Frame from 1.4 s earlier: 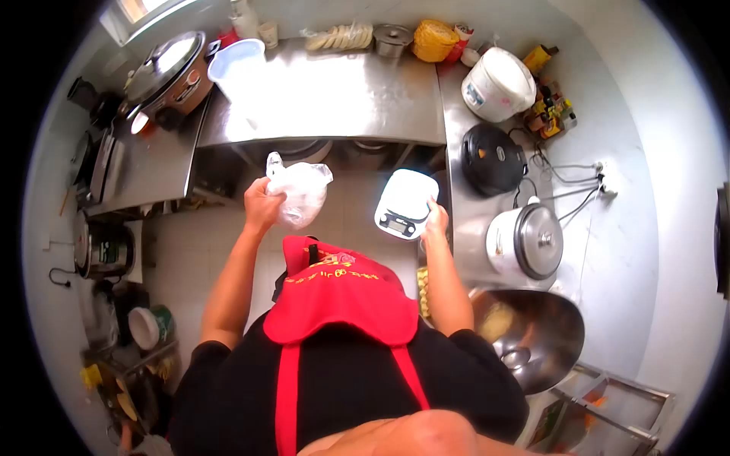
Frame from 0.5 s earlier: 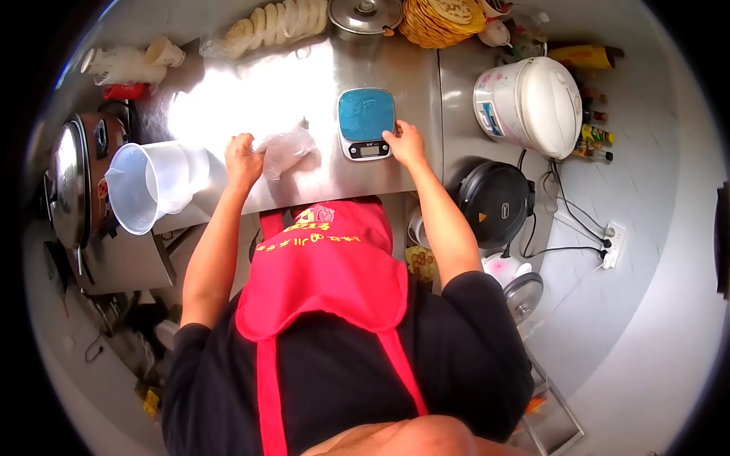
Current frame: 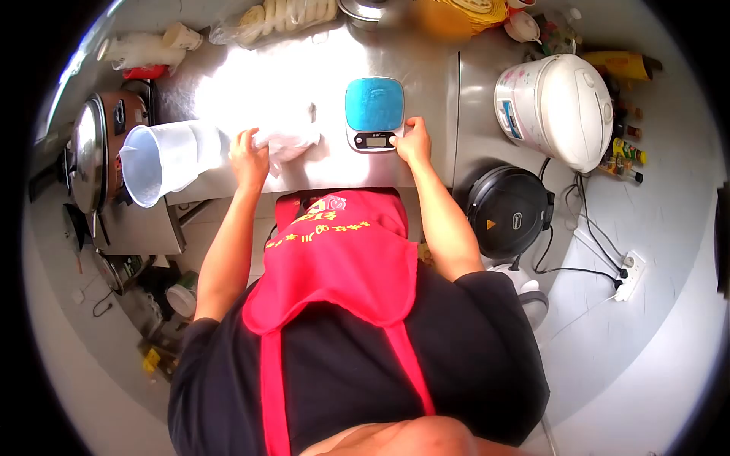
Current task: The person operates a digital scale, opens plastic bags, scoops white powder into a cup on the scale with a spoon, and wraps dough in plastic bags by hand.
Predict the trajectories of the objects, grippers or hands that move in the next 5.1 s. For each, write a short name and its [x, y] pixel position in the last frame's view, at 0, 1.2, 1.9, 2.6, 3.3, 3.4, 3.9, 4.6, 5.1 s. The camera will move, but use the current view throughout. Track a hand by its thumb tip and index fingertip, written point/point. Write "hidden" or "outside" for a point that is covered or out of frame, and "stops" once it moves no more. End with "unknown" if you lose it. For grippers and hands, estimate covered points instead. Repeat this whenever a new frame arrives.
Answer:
plastic bag of white powder: [285, 123] [252, 134] [252, 134] [252, 134] [252, 134] [252, 134] [252, 134] [255, 132] [237, 140]
clear plastic bag: [285, 141] [282, 163] [278, 161] [284, 171] [297, 159] [300, 154] [284, 67] [301, 62] [301, 62]
left hand: [262, 143]/[255, 131] [269, 190]/[264, 177] [262, 171]/[260, 169] [225, 180]/[234, 179] [238, 174]/[244, 168] [238, 170]/[244, 162] [206, 79]/[222, 75] [263, 139]/[261, 132] [259, 145]/[257, 142]
right hand: [393, 138]/[409, 125] [283, 182]/[281, 175] [273, 172]/[281, 168] [314, 158]/[311, 143] [339, 148]/[340, 138] [342, 135]/[338, 127] [325, 24]/[321, 33] [261, 133]/[268, 127] [259, 148]/[256, 146]

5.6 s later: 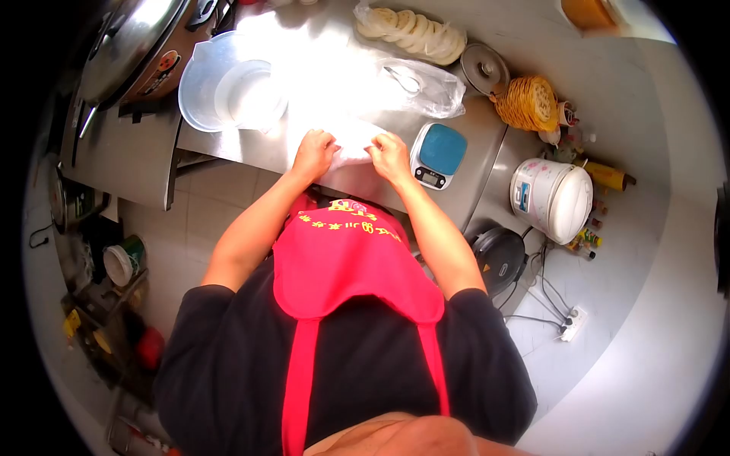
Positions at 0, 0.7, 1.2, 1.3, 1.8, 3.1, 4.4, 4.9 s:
plastic bag of white powder: [350, 140] [360, 147] [355, 156] [353, 159] [357, 158] [367, 151] stops
left hand: [336, 146]/[331, 143] [326, 132]/[330, 130] [305, 139]/[310, 130] [308, 143]/[312, 133] [323, 159]/[309, 155] [314, 144]/[311, 134] [331, 121]/[331, 134] [332, 121]/[332, 134]
right hand: [369, 146]/[374, 140] [386, 147]/[389, 150] [399, 164]/[412, 163] [398, 165]/[416, 160] [409, 164]/[413, 157] [422, 158]/[423, 155] [398, 146]/[397, 144] [399, 144]/[399, 139]

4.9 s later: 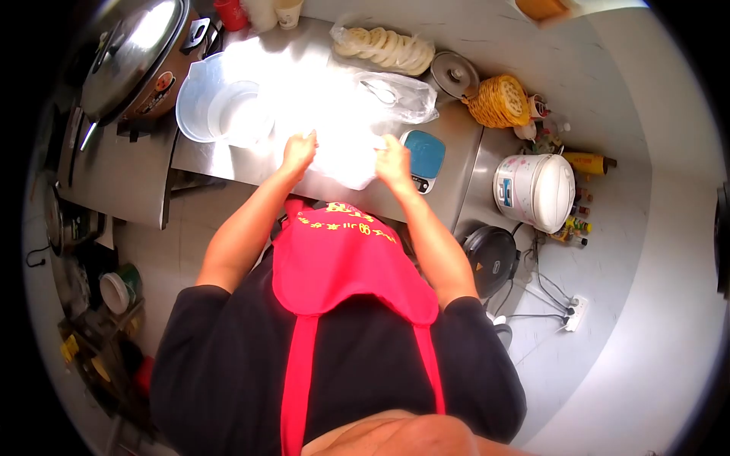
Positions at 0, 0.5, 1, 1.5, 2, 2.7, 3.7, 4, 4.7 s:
plastic bag of white powder: [346, 155] [343, 153] [344, 146] [347, 151] [362, 145] [354, 152] [358, 154] stops
small clear measuring cup: hidden hidden hidden hidden hidden hidden [464, 147] [438, 166] [432, 161]
left hand: [316, 131]/[317, 144] [313, 132]/[314, 145] [311, 134]/[309, 148] [323, 139]/[320, 152] [333, 140]/[328, 154] [324, 154]/[314, 163] [329, 151]/[321, 150] [335, 157]/[320, 152] [335, 162]/[321, 155]
right hand: [379, 147]/[379, 143] [377, 147]/[375, 140] [380, 143]/[379, 137] [378, 143]/[375, 135] [400, 139]/[400, 136] [493, 62]/[501, 60] [467, 167]/[469, 164] [438, 182]/[440, 179] [427, 213]/[435, 202]

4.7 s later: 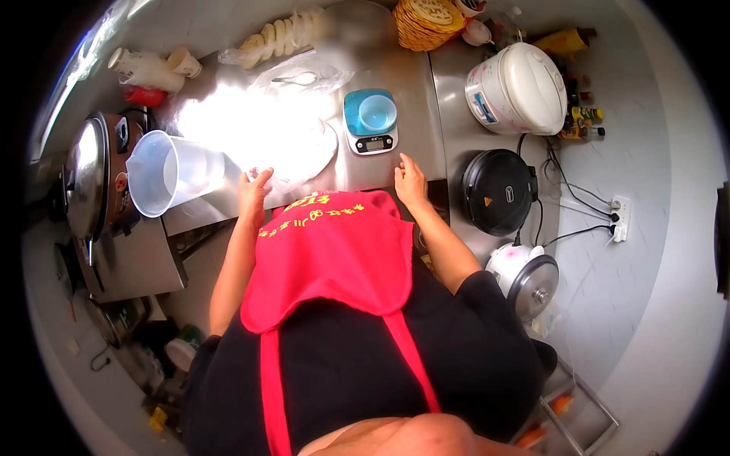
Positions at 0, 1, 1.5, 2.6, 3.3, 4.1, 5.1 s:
plastic bag of white powder: [297, 148] [297, 149] [296, 149] [292, 148] [280, 152] [287, 149] [297, 148]
small clear measuring cup: [378, 113] [378, 113] [378, 113] [357, 108] hidden hidden [375, 107]
left hand: [270, 169]/[261, 168] [263, 165]/[256, 167] [262, 166]/[256, 168] [263, 169]/[262, 172] [257, 172]/[260, 166] [254, 165]/[257, 166] [262, 173]/[261, 170]
right hand: [397, 168]/[402, 153] [383, 171]/[393, 141] [386, 169]/[391, 140] [376, 113]/[376, 115] [301, 152]/[315, 131] [301, 147]/[307, 142] [386, 112]/[391, 107]

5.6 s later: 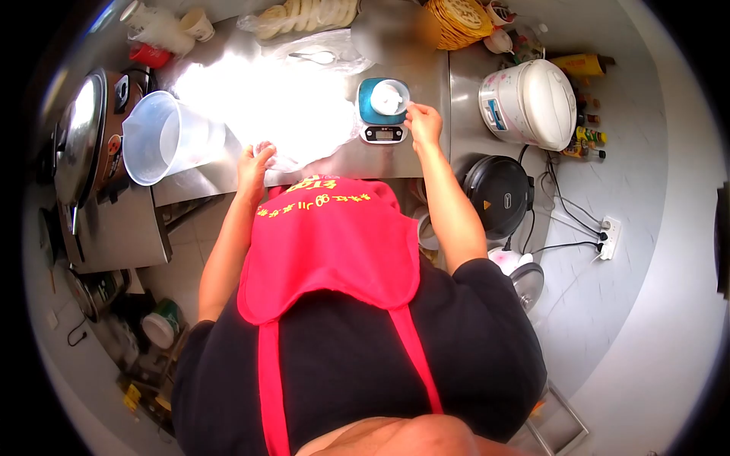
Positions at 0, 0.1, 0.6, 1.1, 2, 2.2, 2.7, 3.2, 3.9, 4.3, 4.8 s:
left hand: [271, 147]/[268, 146] [272, 147]/[268, 146] [274, 143]/[268, 145] [269, 140]/[270, 142] [264, 135]/[265, 138] [268, 132]/[268, 133] [269, 131]/[270, 134] [270, 131]/[269, 131] [264, 132]/[264, 137] stops
right hand: [408, 105]/[410, 107] [407, 112]/[408, 115] [327, 131]/[352, 109] [344, 119]/[353, 111] [289, 110]/[292, 111] [318, 121]/[318, 119] [288, 118]/[290, 116] [288, 120]/[293, 114] [404, 93]/[410, 93] [403, 92]/[402, 90] [401, 95]/[402, 92]

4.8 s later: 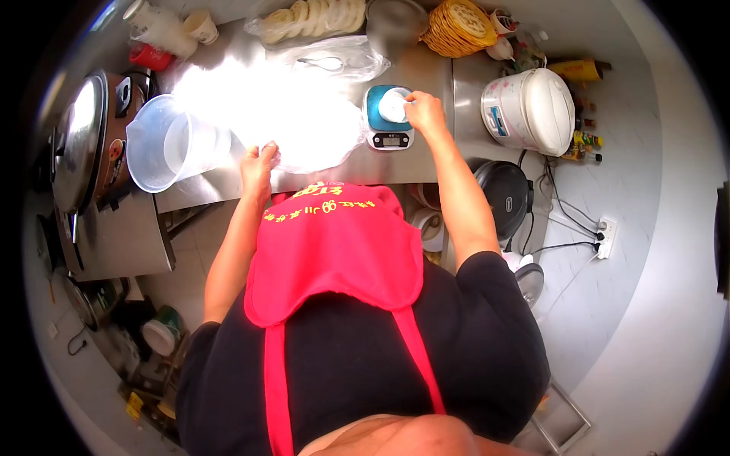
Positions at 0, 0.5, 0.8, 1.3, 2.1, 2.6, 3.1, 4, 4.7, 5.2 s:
metal spoon: [321, 63] [321, 63] [321, 59] [321, 54] [391, 62] [409, 107] [413, 107] [421, 111] stops
right hand: [408, 102]/[409, 99] [316, 61]/[317, 60] [309, 61]/[311, 58] [330, 50]/[336, 49] [416, 58]/[412, 71] [420, 102]/[421, 103] [427, 101]/[425, 111] [444, 107]/[435, 117] [442, 104]/[433, 115] [448, 105]/[438, 114]

